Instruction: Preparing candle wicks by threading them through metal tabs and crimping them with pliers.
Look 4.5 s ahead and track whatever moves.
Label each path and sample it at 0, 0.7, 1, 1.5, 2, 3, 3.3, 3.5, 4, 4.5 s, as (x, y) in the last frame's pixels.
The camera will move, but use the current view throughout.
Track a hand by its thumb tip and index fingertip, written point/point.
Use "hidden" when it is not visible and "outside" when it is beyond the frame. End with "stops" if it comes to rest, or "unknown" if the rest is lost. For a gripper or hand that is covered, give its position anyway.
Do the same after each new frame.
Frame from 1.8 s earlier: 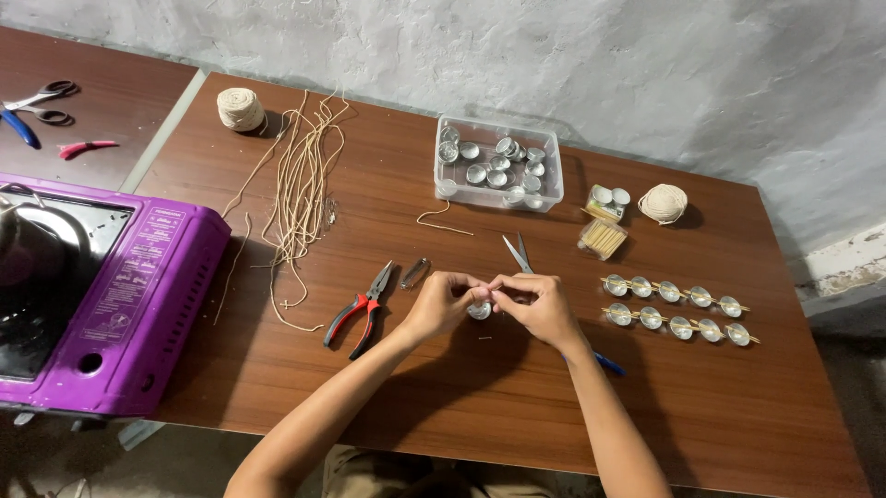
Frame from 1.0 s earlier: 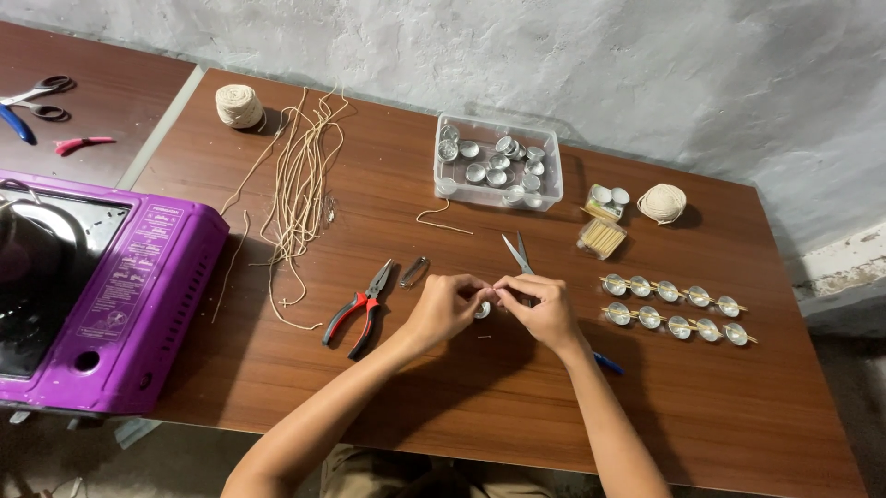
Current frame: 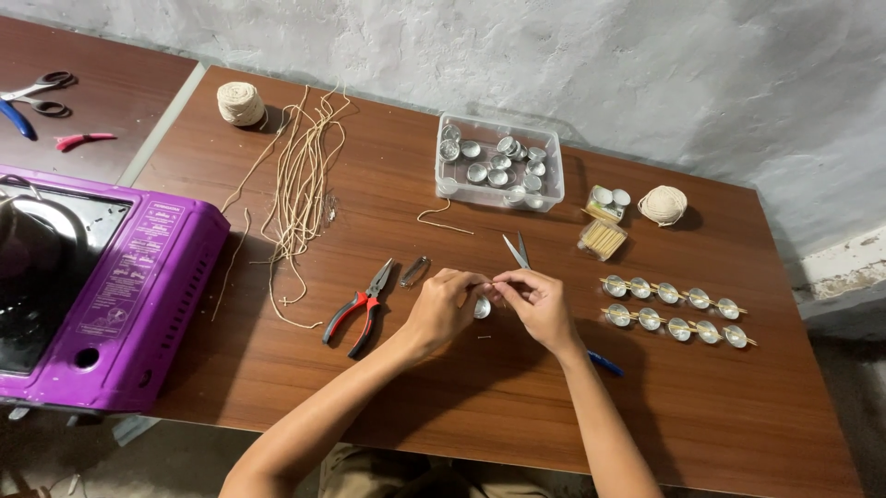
right hand: (494, 285)/(491, 278) (490, 282)/(487, 278) (495, 280)/(490, 277) (507, 279)/(501, 276) (510, 279)/(504, 278) (510, 282)/(503, 280) (510, 282)/(504, 283) (506, 283)/(500, 280) (507, 304)/(506, 291) (505, 305)/(505, 294)

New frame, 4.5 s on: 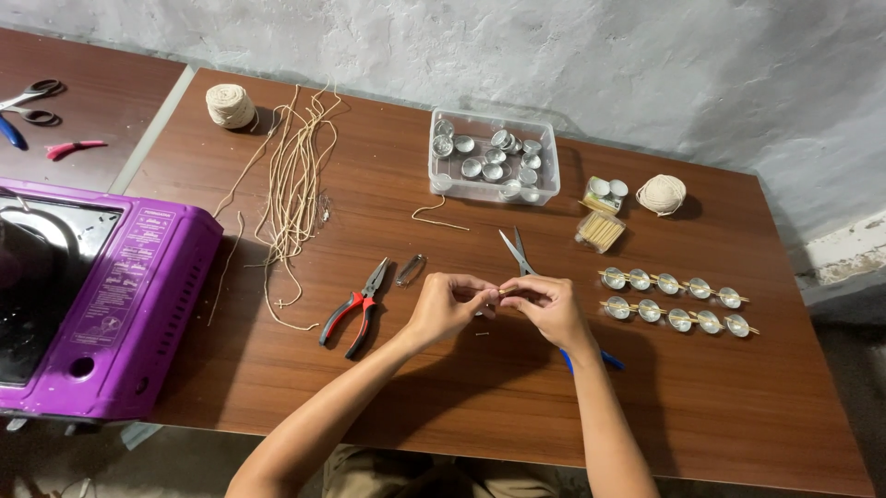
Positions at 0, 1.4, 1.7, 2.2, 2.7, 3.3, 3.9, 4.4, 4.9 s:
left hand: (496, 297)/(499, 291) (488, 293)/(490, 286) (485, 291)/(488, 285) (479, 292)/(487, 288) (483, 293)/(489, 283) (491, 285)/(485, 274) (495, 292)/(489, 279) stops

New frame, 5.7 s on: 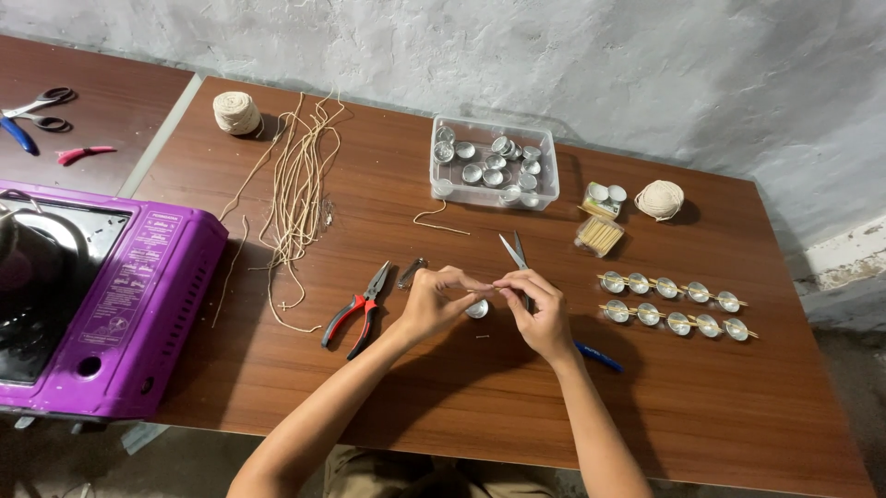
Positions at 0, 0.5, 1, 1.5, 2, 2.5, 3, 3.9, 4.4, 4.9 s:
right hand: (502, 286)/(495, 286) (500, 286)/(496, 288) (501, 299)/(500, 304) (501, 293)/(495, 295) (501, 289)/(494, 308) (494, 293)/(493, 285) stops

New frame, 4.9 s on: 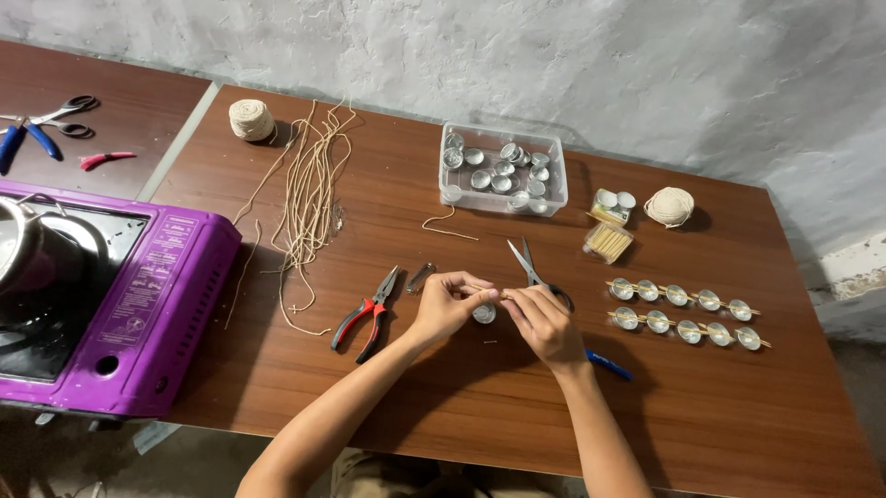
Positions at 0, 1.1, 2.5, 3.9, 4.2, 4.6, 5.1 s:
red and black needle-nose pliers: (372, 307) (372, 307) (524, 299) (562, 281) (567, 278) (565, 282) (525, 300)
short waxed wick with metal tab: (493, 293) (494, 295) hidden (492, 261) stops
left hand: (499, 294)/(494, 283) (493, 304)/(493, 290) (466, 330)/(460, 308) (485, 270)/(487, 270) stops
right hand: (503, 300)/(503, 294) (507, 297)/(503, 296) (506, 294)/(495, 279) (541, 289)/(555, 275) (554, 274)/(554, 276) (547, 288)/(558, 299) (512, 312)/(532, 325)

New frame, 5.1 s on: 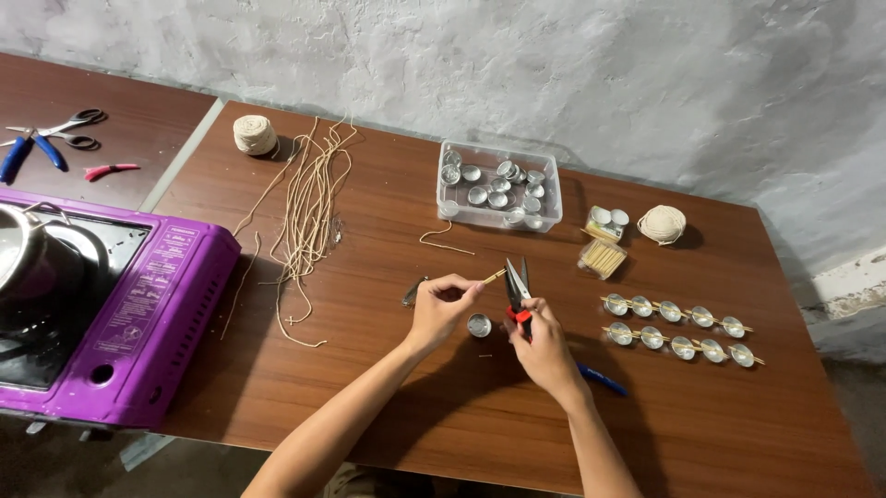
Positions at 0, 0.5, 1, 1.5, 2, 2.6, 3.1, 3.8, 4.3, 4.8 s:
right hand: (508, 326)/(527, 339) (503, 324)/(521, 343) (506, 325)/(522, 342) (505, 326)/(520, 342) (504, 325)/(516, 339) (504, 324)/(507, 324) (505, 327)/(513, 333) stops

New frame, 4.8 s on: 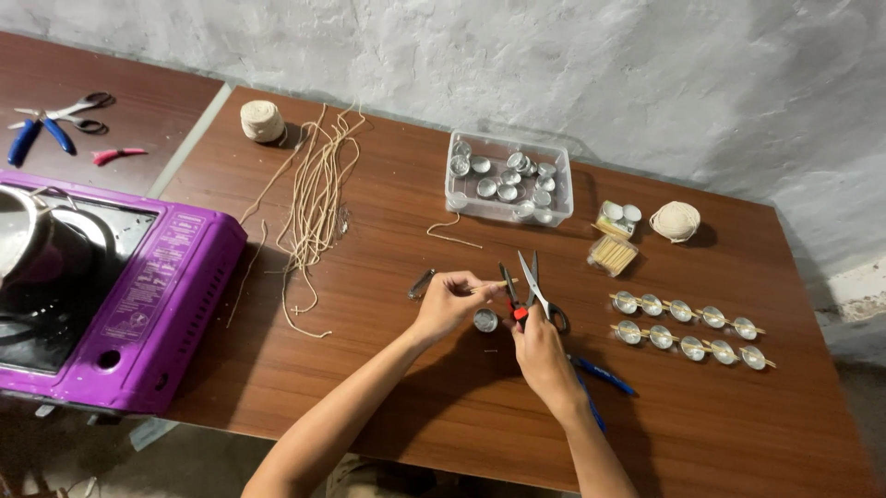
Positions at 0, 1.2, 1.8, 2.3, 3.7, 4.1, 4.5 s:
left hand: (499, 290)/(494, 295) (498, 291)/(494, 294) (500, 291)/(495, 297) (503, 289)/(500, 288) (497, 290)/(497, 279) (494, 289)/(490, 275) (493, 290)/(489, 277)

